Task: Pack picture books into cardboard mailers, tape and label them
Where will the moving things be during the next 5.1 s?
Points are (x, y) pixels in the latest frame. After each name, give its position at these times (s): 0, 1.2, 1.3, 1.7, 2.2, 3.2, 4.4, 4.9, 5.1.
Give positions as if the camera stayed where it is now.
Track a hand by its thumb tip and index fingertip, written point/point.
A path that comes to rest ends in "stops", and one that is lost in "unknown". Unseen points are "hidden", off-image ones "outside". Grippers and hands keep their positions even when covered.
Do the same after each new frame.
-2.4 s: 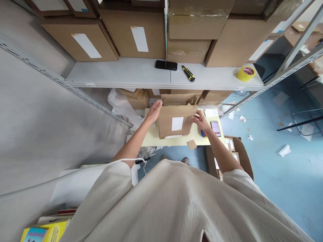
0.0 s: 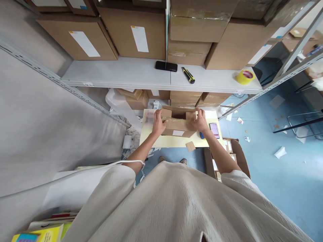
small cardboard box with white labels: (178, 122) (180, 122) (181, 121) (183, 122) (184, 127) (180, 129) (175, 128) stops
blue and orange tape dispenser: (202, 134) (202, 134) (202, 134) (202, 134) (202, 134) (202, 134) (213, 125) (218, 124) (220, 117)
left hand: (167, 120)/(163, 109) (169, 120)/(167, 114) (170, 119)/(167, 113) (173, 121)/(170, 114) (174, 126)/(173, 119) (175, 130)/(175, 122) stops

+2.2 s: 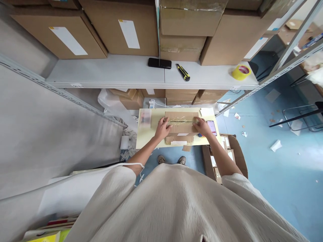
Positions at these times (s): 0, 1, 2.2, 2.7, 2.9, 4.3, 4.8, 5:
small cardboard box with white labels: (181, 126) (177, 128) (172, 127) (172, 126) (173, 127) stops
blue and orange tape dispenser: (200, 134) (200, 134) (208, 124) (213, 123) (213, 117) (198, 115) stops
left hand: (171, 125)/(169, 118) (171, 129)/(172, 121) (172, 131)/(172, 122) (171, 131)/(172, 121) (172, 132)/(173, 121) (181, 113)/(180, 111) (184, 115)/(182, 111) (180, 117)/(178, 111)
right hand: (195, 124)/(195, 118) (189, 125)/(189, 119) (198, 133)/(200, 134) (204, 129)/(203, 130) (206, 122)/(204, 123) (194, 124)/(195, 118) stops

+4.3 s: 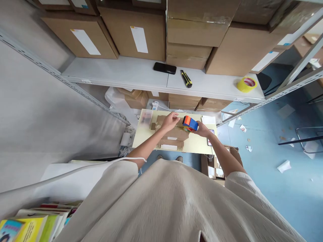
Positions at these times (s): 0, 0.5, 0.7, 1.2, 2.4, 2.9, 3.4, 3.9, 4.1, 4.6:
blue and orange tape dispenser: (190, 124) (190, 124) (189, 124) (183, 123) (172, 123) (172, 123) (173, 124) (173, 123) (174, 122) (186, 122)
right hand: (191, 131)/(194, 125) (192, 131)/(194, 125) (191, 131)/(193, 125) (188, 131)/(189, 124) (179, 129)/(182, 124) (180, 129)/(181, 124) (180, 129)/(180, 123) (180, 130)/(179, 123) (181, 130)/(180, 124) (193, 131)/(191, 124)

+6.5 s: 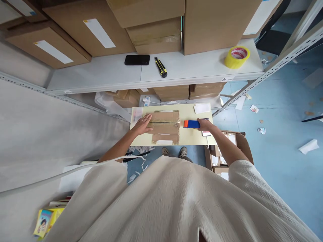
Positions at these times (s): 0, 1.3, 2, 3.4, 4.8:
small cardboard box with white labels: (165, 126) (165, 126) (165, 127) (160, 121) (162, 123)
blue and orange tape dispenser: (192, 124) (191, 127) (189, 126) hidden (181, 132)
left hand: (153, 128)/(152, 115) (154, 128)/(153, 114) (155, 129)/(154, 115) (146, 122)/(142, 110) (152, 125)/(150, 122)
right hand: (200, 130)/(197, 124) (192, 126)/(196, 129) (189, 131)/(190, 129) (177, 123)/(179, 107) (175, 120)/(177, 121)

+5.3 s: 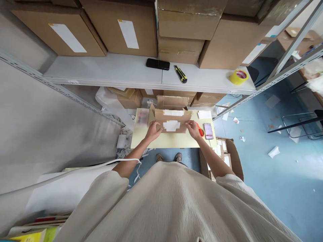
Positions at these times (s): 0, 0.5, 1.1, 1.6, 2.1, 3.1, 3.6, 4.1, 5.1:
small cardboard box with white labels: (172, 119) (171, 122) (171, 122) (172, 127) (171, 125) stops
pink book in clear wrap: (142, 117) (142, 117) (142, 117) (142, 117) (142, 117) (142, 117) (142, 117) (142, 117) (135, 109)
left hand: (160, 129)/(160, 126) (147, 126)/(150, 123) (166, 130)/(168, 122) (163, 139)/(161, 121) (163, 139)/(162, 122) (155, 124)/(155, 116) (143, 114)/(145, 112) (142, 120)/(137, 119) (134, 111)/(130, 114)
right hand: (186, 124)/(187, 124) (195, 123)/(193, 124) (180, 127)/(178, 125) (184, 135)/(185, 121) (185, 134)/(180, 115) (185, 135)/(178, 116) stops

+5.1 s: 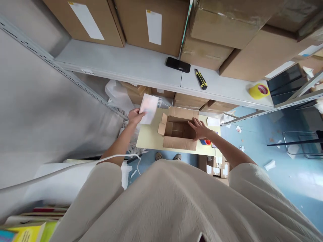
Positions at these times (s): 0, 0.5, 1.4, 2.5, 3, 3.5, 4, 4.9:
blue and orange tape dispenser: (205, 141) (205, 141) (205, 141) (205, 141) (205, 141) (205, 136) (205, 136) (193, 123)
pink book in clear wrap: (148, 109) (183, 123) (178, 132) hidden hidden hidden hidden hidden
left hand: (147, 111)/(142, 113) (178, 123)/(175, 121) (159, 124)/(158, 120) (173, 130)/(171, 119) (171, 133)/(177, 125) stops
right hand: (192, 142)/(188, 121) (192, 141)/(191, 122) (203, 131)/(203, 132) (198, 121)/(200, 112) (194, 134)/(192, 128) (204, 138)/(205, 138) (202, 140)/(202, 141) (199, 125)/(196, 125)

